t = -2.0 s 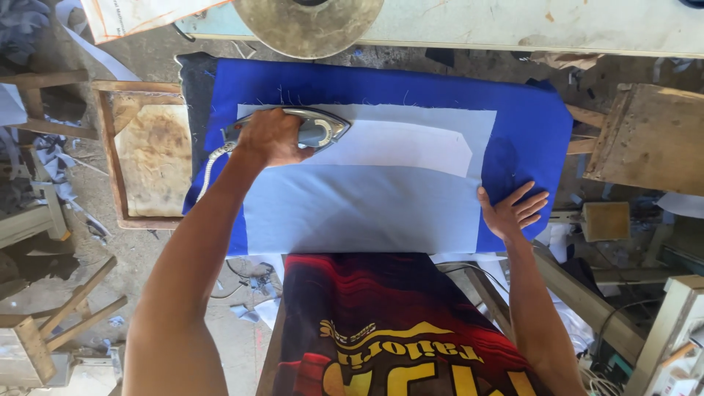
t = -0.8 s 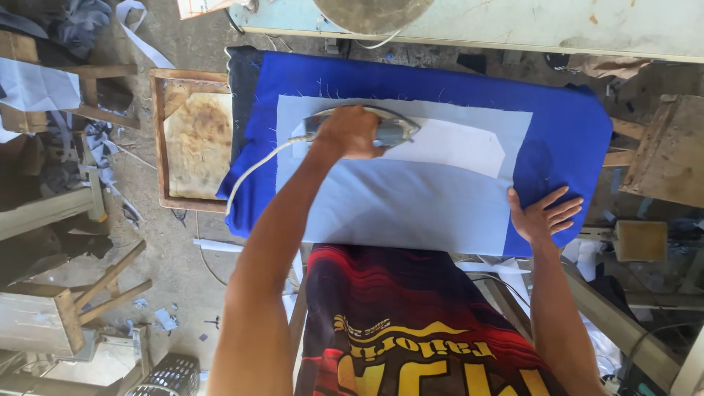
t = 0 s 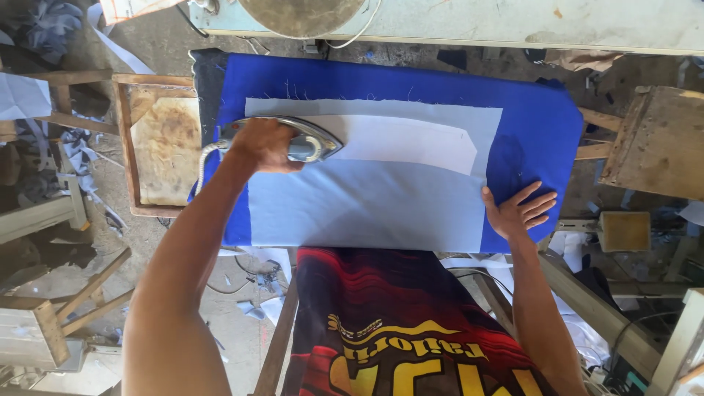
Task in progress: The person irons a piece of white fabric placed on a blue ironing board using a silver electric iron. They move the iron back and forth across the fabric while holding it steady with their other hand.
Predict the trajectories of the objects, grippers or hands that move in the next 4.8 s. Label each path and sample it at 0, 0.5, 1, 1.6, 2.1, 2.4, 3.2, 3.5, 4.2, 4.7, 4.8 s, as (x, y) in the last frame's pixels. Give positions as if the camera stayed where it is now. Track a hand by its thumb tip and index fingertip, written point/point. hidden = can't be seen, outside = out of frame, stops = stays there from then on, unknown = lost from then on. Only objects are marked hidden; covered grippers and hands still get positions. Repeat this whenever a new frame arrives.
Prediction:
silver electric iron: (285, 141) (361, 148) (330, 154) (285, 151) (287, 155) (285, 151) (290, 141) (290, 140) (284, 149) stops
left hand: (304, 165)/(292, 146) (382, 173)/(368, 157) (349, 178)/(337, 160) (312, 178)/(291, 155) (311, 171)/(294, 151) (308, 163)/(290, 144) (314, 148)/(294, 133) (313, 142)/(293, 135) (312, 156)/(289, 143) stops
right hand: (484, 185)/(540, 183) (481, 186)/(539, 182) (482, 188)/(541, 184) (475, 227)/(548, 240) (451, 250)/(504, 249) (447, 256)/(505, 255) (464, 233)/(542, 239) (469, 233)/(548, 241) (443, 248)/(503, 254) (445, 246)/(512, 247) (452, 243)/(530, 245)

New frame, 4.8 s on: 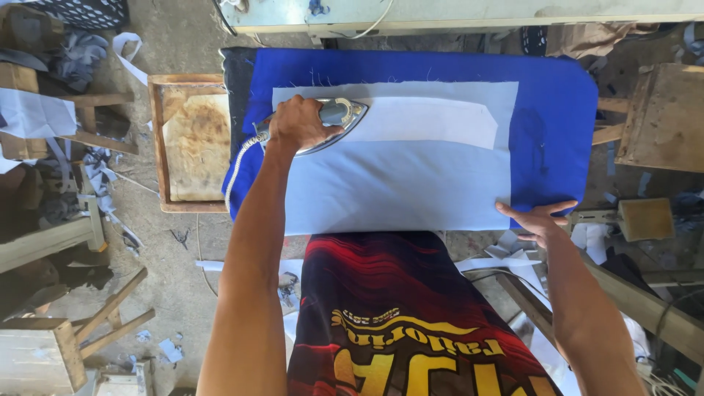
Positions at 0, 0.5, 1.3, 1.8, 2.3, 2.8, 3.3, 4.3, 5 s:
silver electric iron: (315, 124) (315, 126) (315, 118) (313, 111) (313, 110) (308, 136) (298, 122) (295, 136) (286, 120)
left hand: (342, 128)/(319, 123) (341, 128)/(318, 125) (341, 122)/(315, 115) (338, 113)/(314, 105) (338, 107)/(314, 101) (328, 153)/(307, 137) (317, 125)/(297, 117) (315, 135)/(294, 129) (302, 113)/(281, 112)
right hand: (489, 203)/(567, 202) (492, 199)/(555, 204) (499, 199)/(579, 201) (498, 200)/(579, 200) (499, 200)/(579, 202) (502, 200)/(580, 202) (495, 200)/(566, 198) (486, 207)/(543, 211) (487, 205)/(557, 207)

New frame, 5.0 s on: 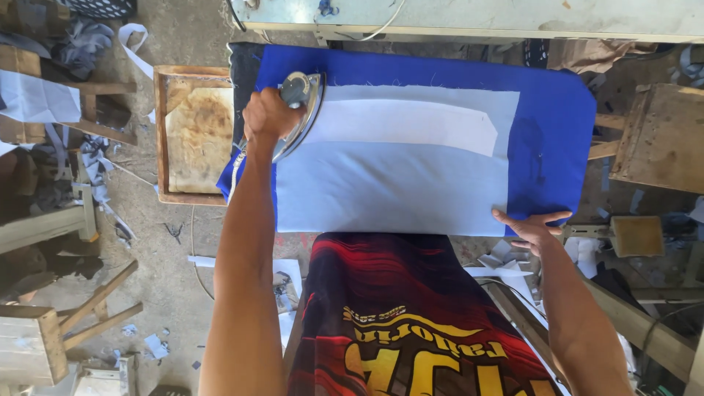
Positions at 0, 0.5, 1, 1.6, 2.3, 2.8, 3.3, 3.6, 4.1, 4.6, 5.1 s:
silver electric iron: (289, 114) (290, 126) (291, 136) (290, 122) (300, 128) (305, 136) (308, 127) (305, 116) (314, 139) (315, 123) (313, 124)
left hand: (305, 108)/(284, 106) (304, 116)/(286, 116) (304, 124)/(283, 129) (300, 103)/(277, 107) (322, 122)/(300, 116) (330, 134)/(311, 121) (330, 126)/(311, 116) (327, 111)/(305, 104) (337, 139)/(320, 134) (337, 122)/(321, 115) (338, 127)/(320, 117)
right hand: (484, 208)/(553, 213) (484, 213)/(555, 215) (491, 208)/(570, 213) (495, 211)/(568, 214) (502, 210)/(580, 215) (499, 211)/(576, 215) (497, 211)/(576, 216) (492, 210)/(565, 213) (492, 209)/(569, 214) (493, 208)/(571, 214) (492, 212)/(566, 218)

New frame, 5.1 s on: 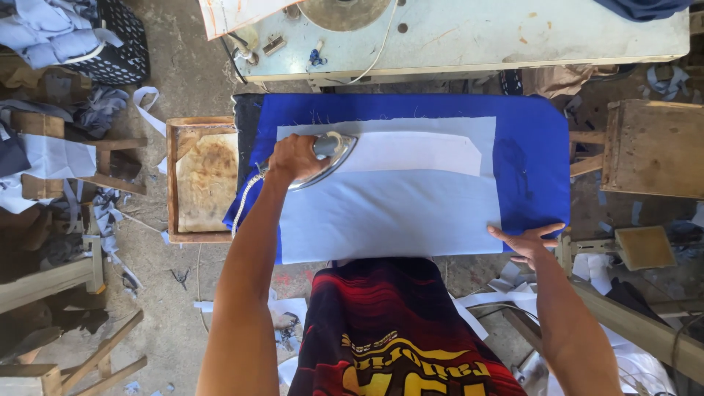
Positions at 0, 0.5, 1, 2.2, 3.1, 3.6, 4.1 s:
silver electric iron: (311, 158) (319, 171) (353, 169) (307, 173) (362, 167) (389, 165) (328, 168)
left hand: (334, 159)/(317, 151) (338, 179)/(325, 169) (375, 179)/(360, 167) (325, 183)/(309, 170) (388, 178)/(370, 164) (414, 175)/(398, 165) (350, 178)/(333, 167)

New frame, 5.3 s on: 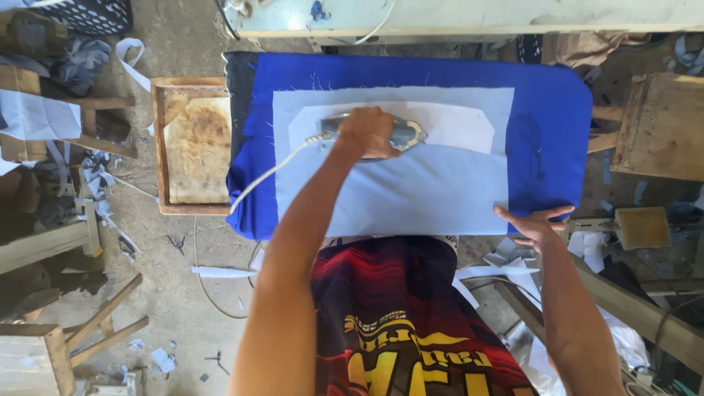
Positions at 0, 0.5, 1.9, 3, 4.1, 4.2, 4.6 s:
silver electric iron: (373, 134) (404, 130) (314, 112) (344, 109) (413, 106) (414, 106) (366, 107)
left hand: (402, 154)/(382, 132) (427, 150)/(420, 131) (334, 125)/(312, 109) (367, 119)/(348, 108) (437, 117)/(421, 107) (436, 117)/(423, 109) (390, 118)/(369, 109)

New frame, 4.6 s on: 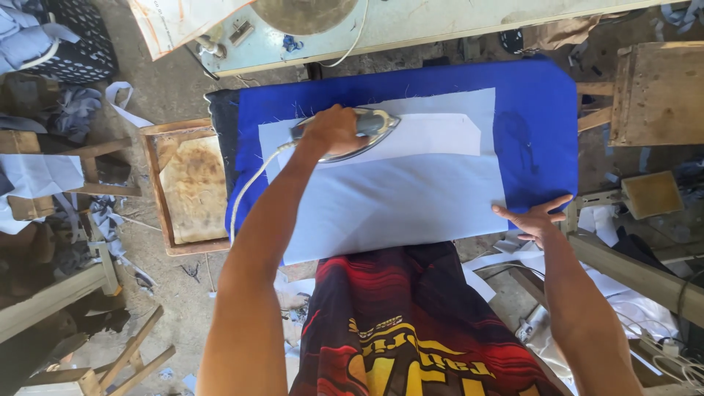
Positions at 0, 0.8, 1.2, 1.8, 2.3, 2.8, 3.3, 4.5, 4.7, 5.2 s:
silver electric iron: (347, 132) (271, 149) (311, 137) (384, 120) (420, 119) (371, 125) (397, 122) (377, 120) (389, 119) (441, 114)
left hand: (370, 140)/(350, 132) (295, 157)/(266, 147) (336, 146)/(308, 135) (407, 132)/(382, 119) (442, 131)/(422, 117) (392, 139)/(370, 129) (417, 134)/(394, 126) (395, 135)/(373, 124) (405, 134)/(384, 121) (459, 128)/(441, 113)

